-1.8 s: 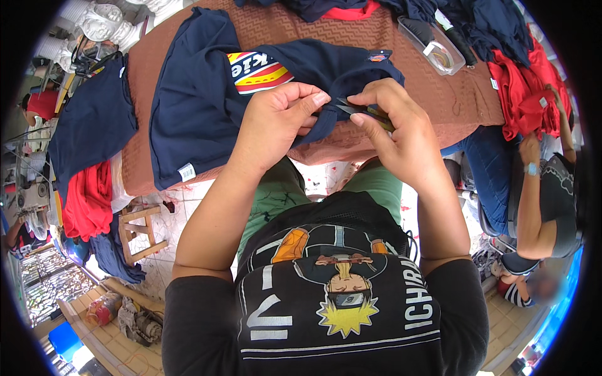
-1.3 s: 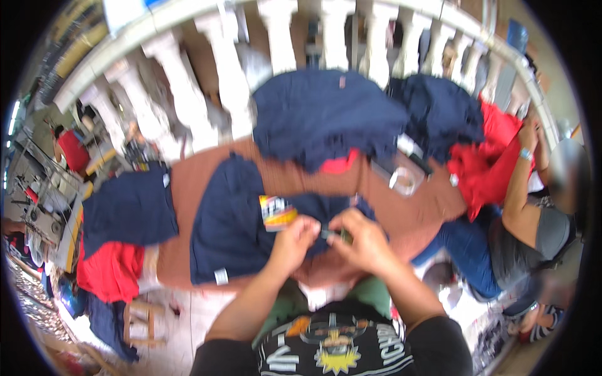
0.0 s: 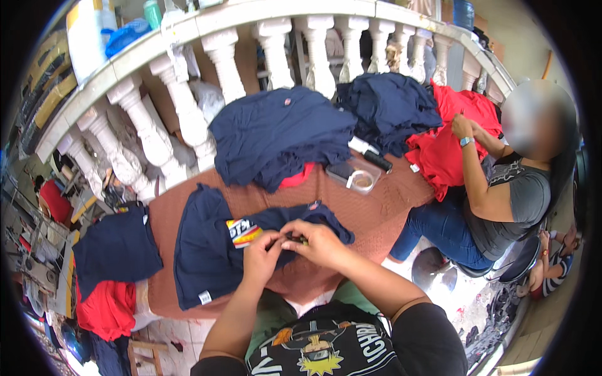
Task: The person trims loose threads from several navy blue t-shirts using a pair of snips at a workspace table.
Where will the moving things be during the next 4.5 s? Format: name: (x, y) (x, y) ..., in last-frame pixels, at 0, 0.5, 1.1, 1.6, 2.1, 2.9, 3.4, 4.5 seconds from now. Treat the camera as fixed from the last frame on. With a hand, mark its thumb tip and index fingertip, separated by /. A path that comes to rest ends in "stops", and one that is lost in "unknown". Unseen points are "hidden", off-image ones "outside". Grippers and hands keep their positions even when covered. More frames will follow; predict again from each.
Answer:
navy t-shirt with colorful logo: (235, 246) (232, 249) (237, 252) (253, 252) (239, 249) (244, 248) stops
thread snips: (297, 240) (306, 235) (303, 240) (312, 239) (320, 238) (320, 231) (316, 232) (310, 237)
left hand: (285, 239)/(283, 235) (281, 240)/(283, 240) (287, 244)/(287, 244) (243, 239)/(250, 261) (288, 260)/(279, 252) (290, 255)/(271, 225) (288, 254)/(271, 229) (290, 234)/(292, 234)
right hand: (288, 245)/(289, 229) (304, 243)/(299, 231) (302, 245)/(299, 237) (414, 344)/(397, 358) (319, 238)/(307, 230) (309, 240)/(304, 230) (300, 239)/(301, 239) (306, 244)/(302, 234)

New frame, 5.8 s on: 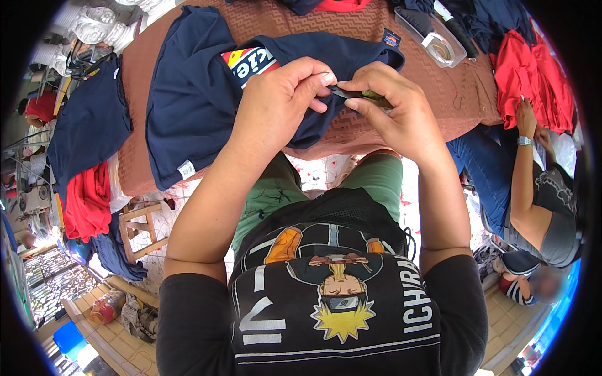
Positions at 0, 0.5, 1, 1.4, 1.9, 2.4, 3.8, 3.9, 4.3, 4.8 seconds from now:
navy t-shirt with colorful logo: (237, 92) (266, 103) (240, 99) (240, 100) (235, 97) (234, 99) (242, 101) stops
thread snips: (362, 95) (390, 84) (379, 109) (376, 100) (372, 90) (366, 102) (356, 119) (355, 119) (367, 118) (368, 122)
left hand: (329, 76)/(329, 80) (172, 91)/(241, 139) (314, 114)/(301, 73) (312, 117)/(301, 78) (331, 98)/(327, 94) (327, 90)/(327, 90) (316, 119)/(306, 102) (316, 118)/(305, 102) (315, 113)/(309, 101) (323, 118)/(319, 109)
right hand: (351, 104)/(349, 87) (371, 94)/(373, 70) (348, 112)/(345, 100) (348, 98)/(349, 89) (357, 94)/(361, 71) (364, 110)/(354, 91) (329, 123)/(334, 108) (328, 122)/(333, 107) (334, 117)/(337, 112) (335, 123)/(341, 105)

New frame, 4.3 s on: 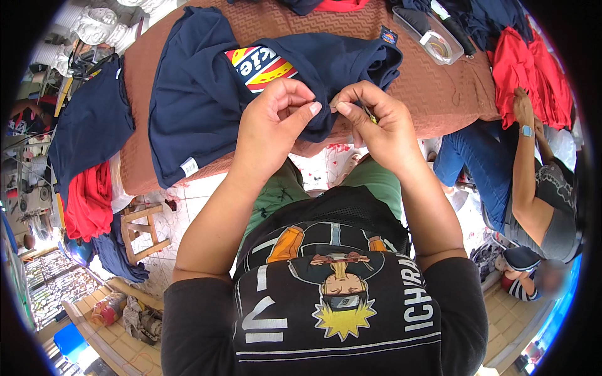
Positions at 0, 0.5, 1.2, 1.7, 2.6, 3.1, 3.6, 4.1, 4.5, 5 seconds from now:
navy t-shirt with colorful logo: (245, 97) (245, 97) (242, 94) (250, 96) (219, 72) (213, 95) (248, 78) (241, 77) (238, 70) (242, 83)
thread snips: (369, 114) (370, 117) (365, 111) (387, 91) (439, 0) (421, 30) (402, 58) (385, 83) (334, 91) (356, 93)
left hand: (318, 108)/(312, 97) (327, 114)/(322, 105) (324, 167)/(307, 161) (317, 133)/(327, 113) (302, 65)/(297, 27) (296, 62)/(274, 33) (243, 100)/(234, 90) (272, 88)/(278, 70) (289, 93)/(289, 84) (314, 112)/(316, 106)
right hand: (337, 113)/(339, 108) (338, 118)/(343, 101) (354, 118)/(357, 100) (348, 105)/(356, 63) outside (371, 53)/(371, 30) (435, 37)/(431, 24) (357, 77)/(358, 72) (305, 99)/(310, 98) (334, 110)/(330, 115)

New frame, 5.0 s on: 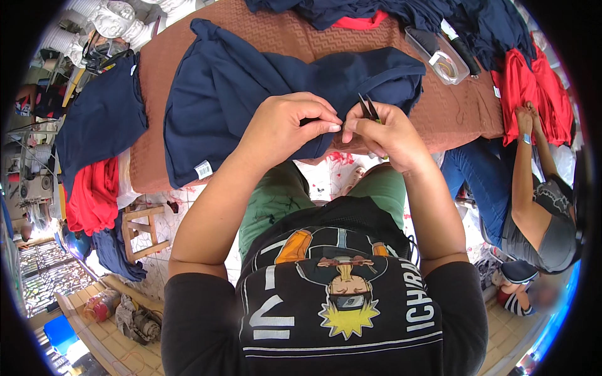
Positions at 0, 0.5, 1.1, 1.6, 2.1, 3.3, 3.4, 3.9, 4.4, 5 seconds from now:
navy t-shirt with colorful logo: (263, 92) (260, 94) (256, 97) (256, 95) (254, 95) (265, 88) (267, 88) (264, 91) (268, 107) (268, 107)
thread snips: (371, 110) (375, 119) (361, 126) (358, 127) (360, 126) (348, 146) (352, 144) (353, 122) (377, 107) (356, 136)
left hand: (330, 125)/(332, 120) (324, 117)/(323, 115) (327, 114)/(327, 111) (329, 110)/(329, 108) (328, 107)/(327, 106) (321, 108)/(322, 112) (321, 103)/(322, 108) (323, 101)/(323, 104) (226, 210)/(232, 196) (285, 153)/(277, 145)
right hand: (349, 124)/(345, 129) (366, 126)/(368, 108) (353, 135)/(351, 120) (349, 137)/(349, 120) (353, 135)/(355, 119) (333, 150)/(340, 140) (334, 150)/(341, 139) (343, 128)/(348, 113) (362, 114)/(366, 94) (351, 143)/(348, 128)

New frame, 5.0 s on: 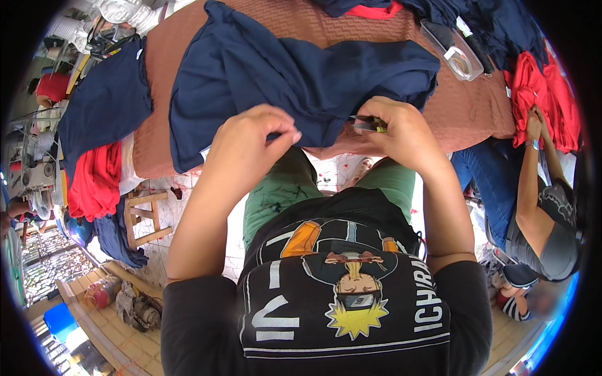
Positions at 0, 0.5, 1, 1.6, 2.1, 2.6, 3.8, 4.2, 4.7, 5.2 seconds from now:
navy t-shirt with colorful logo: (280, 89) (276, 86) (274, 88) (275, 83) (262, 73) (262, 92) (264, 77) stops
thread snips: (370, 124) (349, 99) (339, 109) (350, 107) (356, 93) (371, 80) (390, 63) (374, 73) (405, 92) (362, 86)
left hand: (296, 138)/(287, 129) (315, 129)/(304, 117) (307, 130)/(305, 120) (306, 108)/(304, 100) (311, 70)/(316, 73) (194, 169)/(208, 174) (315, 94)/(326, 90) (332, 95)/(338, 90) (321, 88)/(330, 83) (321, 86)/(329, 85)
right hand: (365, 132)/(362, 116) (338, 109)/(338, 88) (337, 120)/(333, 102) (325, 109)/(332, 97) (348, 102)/(350, 84) (357, 88)/(362, 71) (358, 69)/(352, 71) (341, 80)/(342, 67) (361, 98)/(365, 87) (359, 96)/(354, 77)

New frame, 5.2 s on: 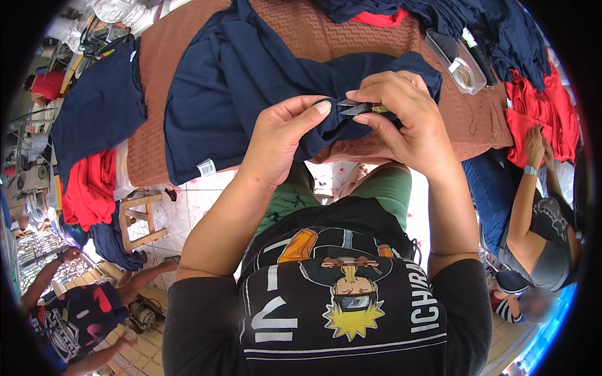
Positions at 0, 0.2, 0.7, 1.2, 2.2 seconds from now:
navy t-shirt with colorful logo: (268, 94) (268, 94) (269, 95) (270, 87) outside
thread snips: (367, 108) (367, 106) (370, 100) (467, 56) hidden
right hand: (363, 118)/(359, 99) (365, 115)/(360, 97) (360, 112)/(358, 93) (456, 56)/(463, 44) unknown

